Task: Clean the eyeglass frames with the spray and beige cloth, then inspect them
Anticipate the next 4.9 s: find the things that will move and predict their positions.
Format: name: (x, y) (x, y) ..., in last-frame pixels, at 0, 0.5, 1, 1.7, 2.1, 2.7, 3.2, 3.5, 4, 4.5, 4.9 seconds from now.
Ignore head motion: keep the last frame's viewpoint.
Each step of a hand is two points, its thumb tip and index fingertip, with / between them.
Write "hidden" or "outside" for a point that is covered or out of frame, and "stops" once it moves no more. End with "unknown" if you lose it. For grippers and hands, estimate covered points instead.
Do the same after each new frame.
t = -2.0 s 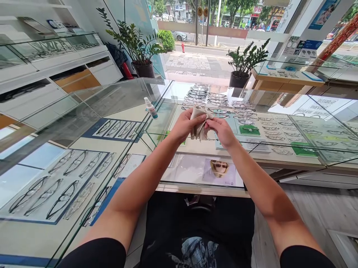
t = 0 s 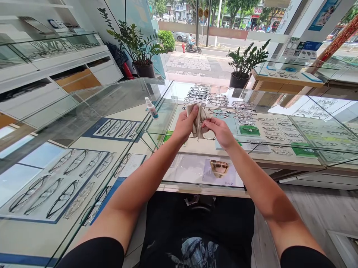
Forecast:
beige cleaning cloth: (196, 120) (194, 119) (186, 120) (167, 120) stops
thin wire eyeglass frames: (204, 118) (211, 114) (209, 112) (208, 113) (210, 110) (220, 7) (223, 27) (225, 40) (230, 42) (227, 44) (224, 44)
left hand: (200, 105)/(199, 115) (188, 100)/(191, 108) unknown
right hand: (202, 121)/(203, 126) (220, 108)/(218, 114) (222, 107)/(220, 114) (215, 119)/(214, 126) (217, 114)/(216, 116) (232, 53)/outside (233, 65)/(262, 9) (241, 73)/(267, 15) (244, 77)/(273, 18) (244, 76)/(267, 24) (247, 74)/(259, 33)

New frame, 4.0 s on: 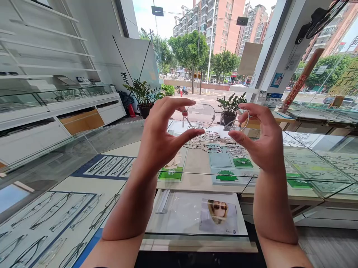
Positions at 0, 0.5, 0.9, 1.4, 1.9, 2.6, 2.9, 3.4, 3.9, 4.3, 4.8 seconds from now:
thin wire eyeglass frames: (218, 118) (216, 117) (215, 117) (215, 118) (215, 116) (216, 112) (216, 110) (215, 110) (214, 112) (214, 111) (216, 110)
left hand: (207, 133)/(195, 105) (209, 135)/(194, 107) (208, 135)/(192, 107) (211, 136)/(194, 107) (207, 130)/(195, 107) (206, 128)/(194, 99) (206, 127)/(193, 96) (204, 122)/(194, 96) (207, 128)/(194, 98) (206, 126)/(194, 95) (205, 130)/(192, 95)
right hand: (228, 133)/(238, 108) (228, 132)/(236, 107) (230, 130)/(234, 109) (229, 130)/(232, 109) (229, 130)/(236, 110) (233, 127)/(240, 103) (234, 126)/(240, 103) (233, 128)/(238, 104) (231, 128)/(234, 105) (233, 129)/(238, 104) (237, 127)/(241, 102)

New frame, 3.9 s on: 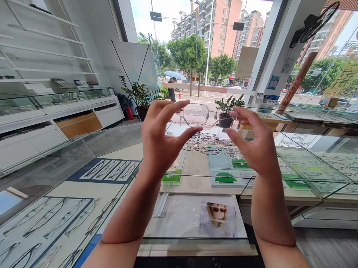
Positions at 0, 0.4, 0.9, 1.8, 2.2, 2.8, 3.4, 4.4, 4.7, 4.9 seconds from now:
thin wire eyeglass frames: (210, 115) (211, 115) (212, 114) (213, 115) (215, 117) (212, 116) (213, 116) (210, 133) (213, 134) (213, 132)
left hand: (204, 131)/(190, 102) (202, 130)/(190, 99) (202, 133)/(188, 99) (203, 133)/(187, 102) (208, 138)/(192, 105) (202, 132)/(188, 101) (203, 129)/(193, 101) (210, 149)/(210, 117) (210, 150)/(212, 119) (212, 145)/(207, 113)
right hand: (228, 131)/(230, 109) (230, 132)/(234, 108) (233, 130)/(236, 106) (249, 121)/(242, 112) (248, 118)/(240, 114) (245, 119)/(239, 115) (246, 119)/(235, 111) (219, 135)/(214, 137) (217, 138)/(213, 140) (218, 134)/(215, 135)

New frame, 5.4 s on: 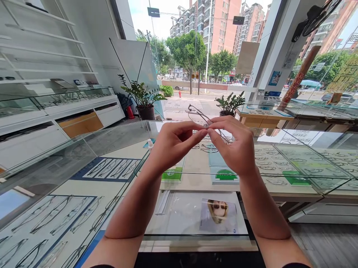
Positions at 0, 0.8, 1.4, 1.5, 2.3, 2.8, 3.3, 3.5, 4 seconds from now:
thin wire eyeglass frames: (208, 123) (208, 131) (209, 136) (209, 135) (213, 136) hidden hidden hidden hidden
left hand: (213, 132)/(207, 137) (205, 134)/(203, 137) (207, 136)/(207, 136) (208, 135)/(208, 135) (210, 140)/(210, 140) (210, 140)/(209, 138) (209, 140)/(209, 138) (210, 139)/(209, 138) (211, 130)/(212, 130)
right hand: (210, 130)/(205, 132) (225, 122)/(224, 129) (265, 154)/(269, 153) stops

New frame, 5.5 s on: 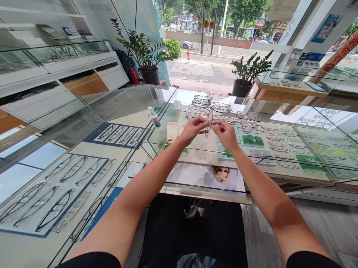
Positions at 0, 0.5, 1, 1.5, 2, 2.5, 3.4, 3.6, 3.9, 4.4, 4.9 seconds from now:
small spray bottle: (154, 118) (154, 118) (154, 118) (154, 118) (154, 118) (154, 118) (154, 118) (154, 118) (154, 116) (153, 114) (185, 120)
left hand: (211, 122)/(206, 125) (212, 124)/(207, 126) (212, 124)/(205, 126) (212, 123)/(207, 126) (214, 126)/(209, 128) (208, 120)/(202, 123) (214, 126)/(209, 124) (202, 117)/(197, 114) (170, 108)/(160, 99) (162, 116)/(154, 111) (178, 102)/(187, 119)
right hand: (212, 125)/(212, 126) (213, 125)/(215, 129) (224, 121)/(227, 113) (215, 123)/(224, 116) (219, 125)/(224, 116) (220, 131)/(220, 120) (208, 131)/(207, 128) (209, 130)/(208, 127) (210, 130)/(209, 128) (212, 128)/(209, 128) (215, 125)/(210, 129)

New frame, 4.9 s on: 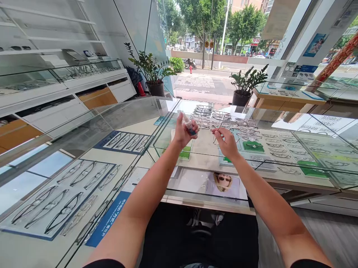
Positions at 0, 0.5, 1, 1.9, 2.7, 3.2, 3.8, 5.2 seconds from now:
beige cleaning cloth: (174, 135) (174, 135) (174, 135) (174, 135) (174, 135) (182, 139) (185, 131) (212, 142)
thin wire eyeglass frames: (216, 128) (213, 136) (213, 135) stops
small spray bottle: (189, 126) (199, 135) (202, 138) (179, 120) (158, 122) stops
left hand: (182, 110)/(190, 125) (205, 123)/(201, 140) (208, 126)/(204, 141) (185, 121)/(183, 123) (162, 123)/(153, 118) (184, 134)/(179, 132) (178, 120)/(179, 124) (211, 135)/(211, 133)
right hand: (215, 131)/(211, 134) (212, 134)/(208, 142) (217, 129)/(211, 136) stops

